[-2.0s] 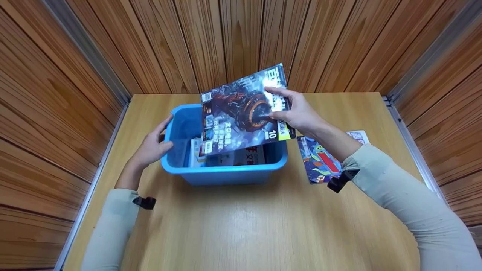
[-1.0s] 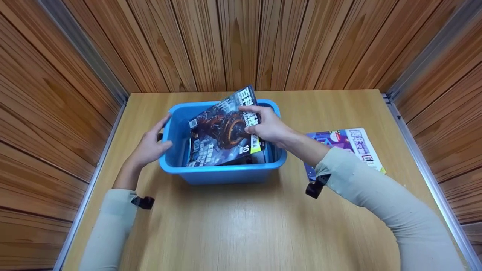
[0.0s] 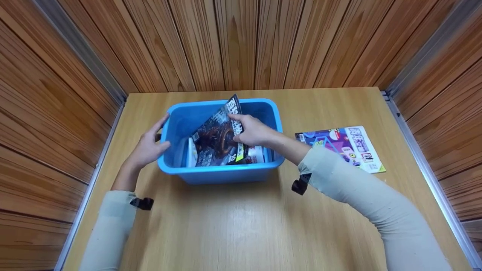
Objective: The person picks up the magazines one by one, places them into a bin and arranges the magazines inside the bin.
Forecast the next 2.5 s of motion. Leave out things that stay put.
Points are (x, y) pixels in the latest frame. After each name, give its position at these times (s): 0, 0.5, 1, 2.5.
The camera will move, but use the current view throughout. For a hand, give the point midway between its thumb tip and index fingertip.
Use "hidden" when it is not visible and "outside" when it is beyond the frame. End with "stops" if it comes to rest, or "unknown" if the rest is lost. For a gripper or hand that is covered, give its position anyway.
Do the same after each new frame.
dark sci-fi cover magazine: (217, 139) (222, 141) (227, 143) (226, 150)
right hand: (233, 126) (239, 134) (251, 133) (294, 106)

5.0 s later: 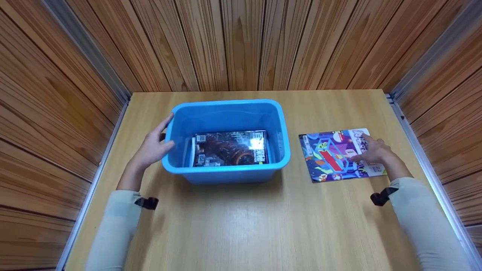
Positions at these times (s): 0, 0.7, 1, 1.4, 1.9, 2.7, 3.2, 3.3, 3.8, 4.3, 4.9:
colorful purple cartoon magazine: (343, 154) (342, 154) (342, 155) (341, 155) (340, 155) (340, 152) (336, 152) (337, 150) (337, 149) (339, 144) (351, 123)
right hand: (361, 145) (360, 148) (361, 148) (361, 149) (368, 146) (365, 143) (361, 143) (363, 140) (365, 137) (366, 133) (381, 115)

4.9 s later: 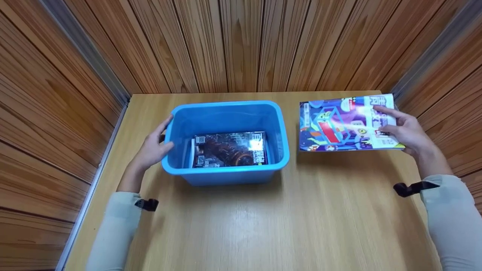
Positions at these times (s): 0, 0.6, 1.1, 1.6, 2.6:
left hand: (177, 128) (184, 147) (193, 166) (208, 161) (243, 151)

